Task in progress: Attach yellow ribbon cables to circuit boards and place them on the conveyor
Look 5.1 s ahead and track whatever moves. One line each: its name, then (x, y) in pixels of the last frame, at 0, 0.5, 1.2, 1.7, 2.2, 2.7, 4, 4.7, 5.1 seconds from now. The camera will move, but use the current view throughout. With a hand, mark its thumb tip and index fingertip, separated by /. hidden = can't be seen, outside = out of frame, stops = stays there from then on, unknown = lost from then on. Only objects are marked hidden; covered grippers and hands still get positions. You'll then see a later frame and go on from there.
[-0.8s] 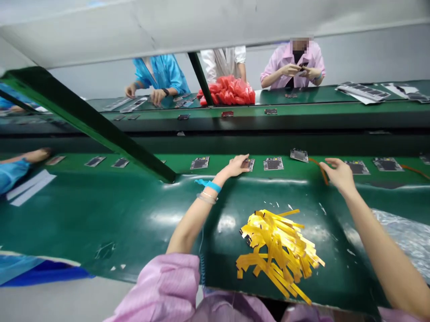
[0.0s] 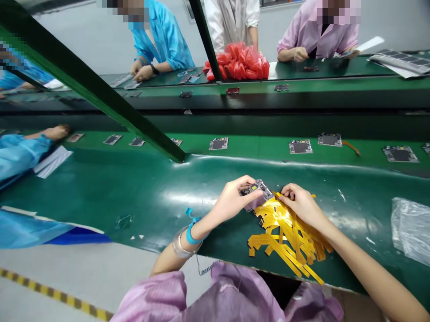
circuit board: (257, 194) (267, 202) (282, 213) (274, 219) (272, 223) (273, 232) (281, 198) (356, 142) (356, 142)
circuit board: (176, 141) (176, 141) (176, 141) (176, 141) (176, 141) (176, 141) (176, 141) (228, 148) (234, 147)
yellow ribbon cable: (281, 197) (292, 196) (307, 216) (314, 222) (300, 236) (298, 243) (305, 202) (385, 152) (385, 152)
left hand: (263, 191)/(257, 188) (277, 197)/(267, 194) (287, 219)/(278, 221) (295, 224)/(289, 215) (292, 231)/(288, 223) (292, 241)/(290, 226) (277, 185)/(276, 178) (226, 153)/(229, 140) (233, 152)/(234, 143)
right hand: (281, 196)/(280, 198) (293, 187)/(292, 190) (297, 215)/(298, 221) (316, 223)/(314, 223) (298, 241)/(309, 255) (293, 246)/(305, 259) (294, 203)/(295, 206) (304, 176)/(301, 175) (275, 193)/(277, 194)

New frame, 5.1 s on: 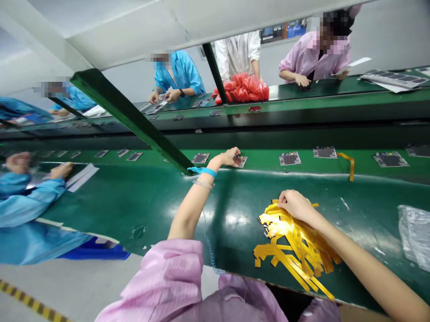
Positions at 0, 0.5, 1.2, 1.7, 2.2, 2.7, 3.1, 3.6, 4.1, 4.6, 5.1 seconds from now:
circuit board: (239, 161) (246, 156) (269, 191) (281, 198) (267, 204) (267, 208) (269, 207) (271, 204) (273, 204) (273, 202) (286, 155)
yellow ribbon cable: hidden (279, 195) (299, 168) (300, 193) (288, 211) (285, 212) (286, 211) (288, 211) (289, 210) (291, 208) (313, 176)
left hand: (239, 165)/(239, 157) (247, 159)/(245, 155) (275, 195)/(270, 188) (292, 210)/(284, 202) (295, 222)/(291, 222) (293, 231)/(288, 232) (294, 231)/(288, 231) (295, 230)/(292, 230) (295, 229)/(286, 224) (300, 218)/(287, 223) (293, 211)/(288, 210)
right hand: (279, 203)/(281, 204) (276, 183)/(279, 175) (295, 168)/(293, 168) (300, 210)/(300, 205) (304, 226)/(310, 237) (296, 228)/(308, 241) (297, 227)/(307, 239) (298, 227)/(306, 240) (298, 227)/(305, 239) (300, 227)/(300, 234) (307, 159)/(306, 160)

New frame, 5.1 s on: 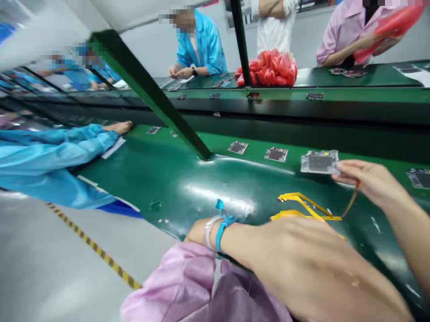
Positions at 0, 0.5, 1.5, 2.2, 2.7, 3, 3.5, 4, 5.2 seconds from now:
circuit board: (320, 162) (417, 170) stops
circuit board: (238, 148) (238, 148) (259, 153) (298, 233) (293, 243) (293, 248) (293, 249) (290, 245) (354, 158)
circuit board: (175, 139) (175, 139) (175, 139) (175, 139) (175, 139) (175, 139) (175, 139) (175, 139) (241, 149)
yellow ribbon cable: (353, 196) (408, 187) stops
yellow ribbon cable: hidden hidden (305, 199) (329, 247) (321, 250) (318, 256) (317, 258) (317, 255) (380, 175)
right hand: (337, 165)/(335, 166) (347, 187)/(346, 183) (302, 193)/(300, 195) (318, 235)/(315, 237) (324, 251)/(322, 259) (319, 253)/(319, 268) (315, 257)/(323, 278) (316, 246)/(308, 260) (292, 218)/(297, 208)

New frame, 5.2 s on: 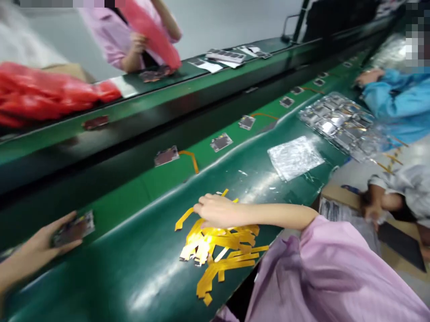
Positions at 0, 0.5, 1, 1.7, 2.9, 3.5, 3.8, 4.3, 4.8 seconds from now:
circuit board: (74, 230) (93, 231) (118, 232) outside outside outside (113, 313) (121, 190) (128, 167)
yellow ribbon cable: (185, 216) (203, 218) (198, 220) (161, 288) (201, 259) (199, 257) (184, 251) (133, 200) (146, 185)
right hand: (202, 226)/(199, 214) (201, 220)/(205, 223) (199, 215)/(200, 217) (203, 243)/(209, 238) (216, 242)/(230, 247) (214, 245)/(224, 251) (210, 232)/(210, 237) (179, 163)/(185, 164) (204, 179)/(202, 178)

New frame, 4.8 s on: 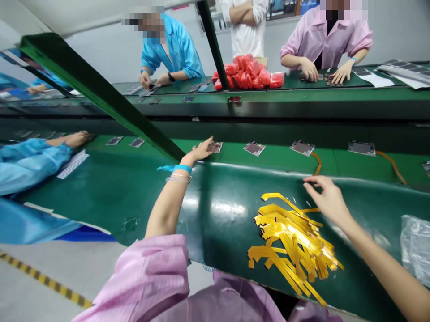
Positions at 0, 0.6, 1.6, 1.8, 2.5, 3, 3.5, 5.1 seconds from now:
circuit board: (217, 148) (227, 146) (274, 229) (267, 229) (269, 240) (272, 241) (275, 239) (268, 147)
yellow ribbon cable: hidden (269, 199) (297, 233) (296, 234) (289, 243) (289, 242) (290, 237) (307, 148)
right hand: (306, 184)/(304, 181) (272, 196)/(275, 201) (296, 231)/(293, 229) (296, 236)/(297, 231) (297, 244)/(300, 259) (297, 246)/(310, 266) (293, 245)/(302, 267) unknown

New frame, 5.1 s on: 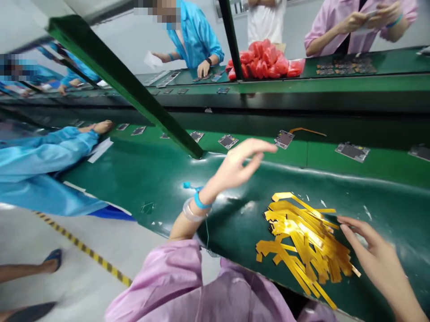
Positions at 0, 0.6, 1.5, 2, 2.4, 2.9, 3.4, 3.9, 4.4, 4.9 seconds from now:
circuit board: (228, 141) (232, 143) (281, 232) (279, 240) (282, 251) (282, 251) (282, 246) (283, 243) (284, 242) (285, 234)
yellow ribbon cable: hidden (280, 201) (314, 238) (312, 235) (309, 249) (306, 250) (305, 247) (305, 246) (304, 244) (306, 237)
left hand: (254, 164)/(266, 155) (232, 152)/(236, 138) (290, 239)/(285, 231) (299, 232)/(290, 227) (299, 252)/(293, 243) (299, 253)/(292, 243) (298, 251)/(292, 242) (299, 249)/(293, 240) (300, 247)/(292, 241) (301, 224)/(292, 231)

